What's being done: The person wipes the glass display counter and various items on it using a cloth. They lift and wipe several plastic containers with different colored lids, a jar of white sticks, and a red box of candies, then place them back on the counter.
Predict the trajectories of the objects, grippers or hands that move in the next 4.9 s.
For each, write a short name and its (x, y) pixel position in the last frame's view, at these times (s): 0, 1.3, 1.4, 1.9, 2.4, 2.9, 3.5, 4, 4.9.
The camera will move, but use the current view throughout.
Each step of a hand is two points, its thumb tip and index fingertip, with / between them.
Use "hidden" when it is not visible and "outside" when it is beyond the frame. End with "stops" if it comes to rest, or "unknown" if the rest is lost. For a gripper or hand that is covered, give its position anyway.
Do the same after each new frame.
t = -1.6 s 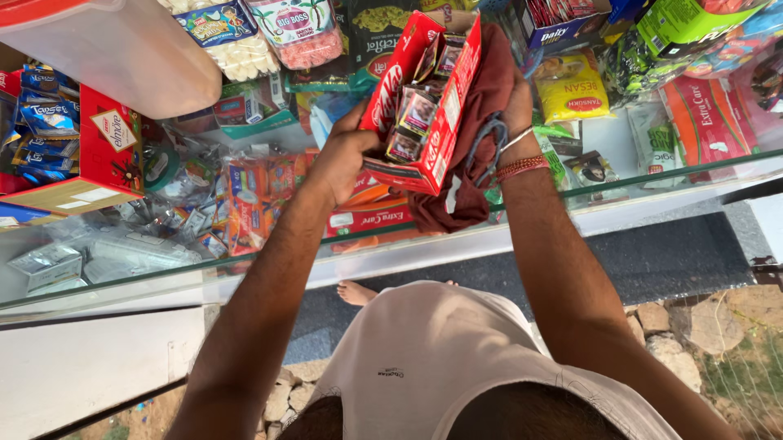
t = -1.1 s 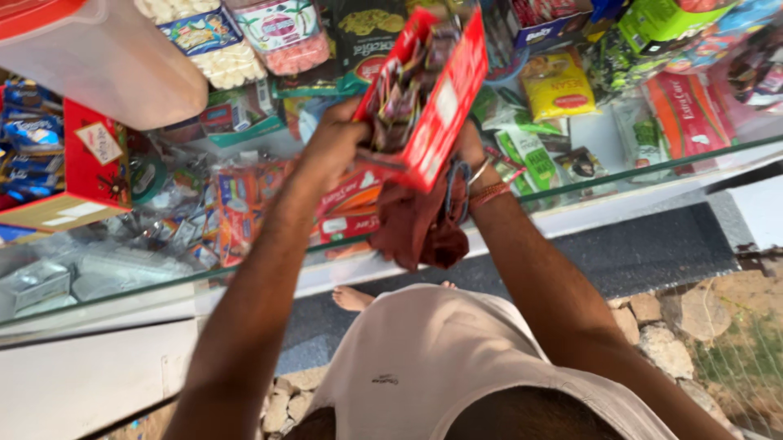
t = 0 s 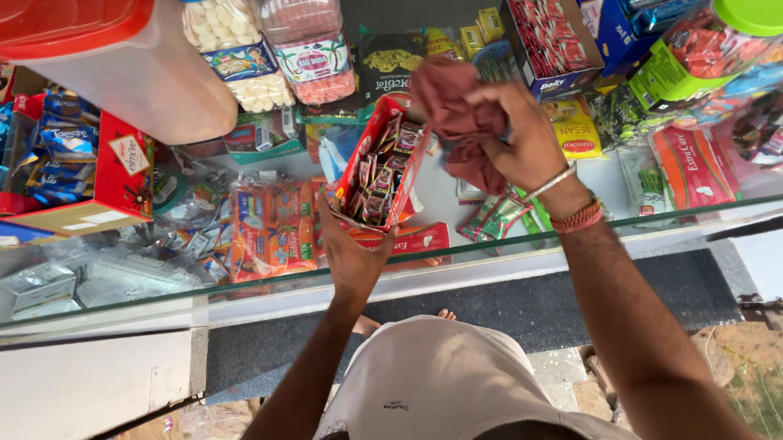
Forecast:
red KitKat candy box: (382, 167) (372, 184) (370, 178) (349, 137) (276, 105) (253, 143) (254, 188) (177, 199) (139, 201)
maroon cloth: (459, 116) (408, 161) (424, 151) (460, 170) (421, 173) (400, 215) (467, 156) stops
left hand: (398, 227)/(317, 192) (385, 227)/(332, 186) (383, 222)/(327, 184) (363, 211)/(291, 184) (312, 186)/(227, 177) (286, 216)/(213, 205) (285, 243)/(212, 229) (222, 246)/(138, 255) (192, 241)/(100, 267)
right hand: (487, 139)/(475, 98) (442, 164)/(422, 136) (455, 155)/(444, 120) (469, 194)/(467, 154) (403, 183)/(400, 161) (383, 244)/(371, 219) (438, 162)/(435, 137) (435, 166)/(430, 138) (433, 168)/(430, 140)

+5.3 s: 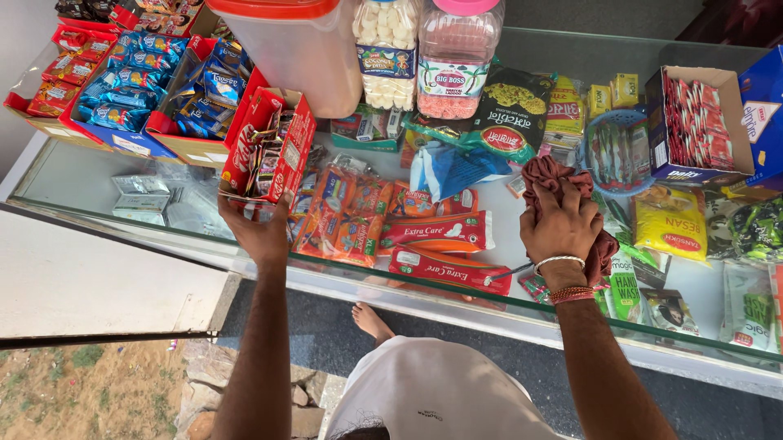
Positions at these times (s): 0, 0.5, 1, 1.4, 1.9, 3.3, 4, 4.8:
red KitKat candy box: (268, 147) (301, 164) (325, 151) (305, 137) (310, 130) stops
maroon cloth: (566, 214) (564, 215) (566, 216) (565, 214) (567, 214) (448, 208) (467, 226) (512, 195)
left hand: (288, 197)/(223, 187) (287, 216)/(250, 176) (307, 169)/(279, 145) (281, 152)/(259, 133) (288, 144)/(258, 119) (395, 203)/(389, 181) (401, 207)/(397, 185) (393, 192)/(391, 178)
right hand: (531, 214)/(538, 187) (530, 213)/(537, 186) (532, 214)/(539, 187) (530, 215)/(539, 188) (532, 214)/(541, 187) (427, 225)/(415, 203) (441, 252)/(434, 216) (496, 192)/(504, 166)

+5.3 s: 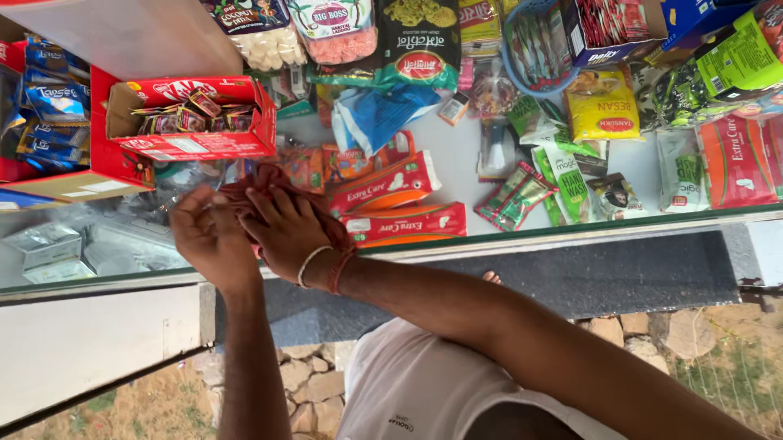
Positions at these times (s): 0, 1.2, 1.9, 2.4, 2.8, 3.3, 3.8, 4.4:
maroon cloth: (281, 210) (609, 151) (629, 152) (535, 141) (522, 139) (528, 105) (563, 88) (551, 147)
dark blue Dairy box of red packets: (614, 27) outside (571, 74) (552, 93) (548, 81) (525, 134) (523, 129) (560, 99)
left hand: (218, 198)/(206, 193) (631, 54)/(651, 7) (506, 144)/(490, 125) (516, 184)/(456, 109) (515, 179)/(451, 115) (516, 182)/(452, 109) (509, 185)/(454, 112) (510, 183)/(461, 113)
right hand: (256, 247)/(239, 215) (598, 153)/(601, 115) (639, 150)/(643, 117) (520, 156)/(510, 132) (506, 143)/(487, 106) (513, 105)/(507, 77) (561, 83)/(573, 38) (519, 164)/(513, 144)

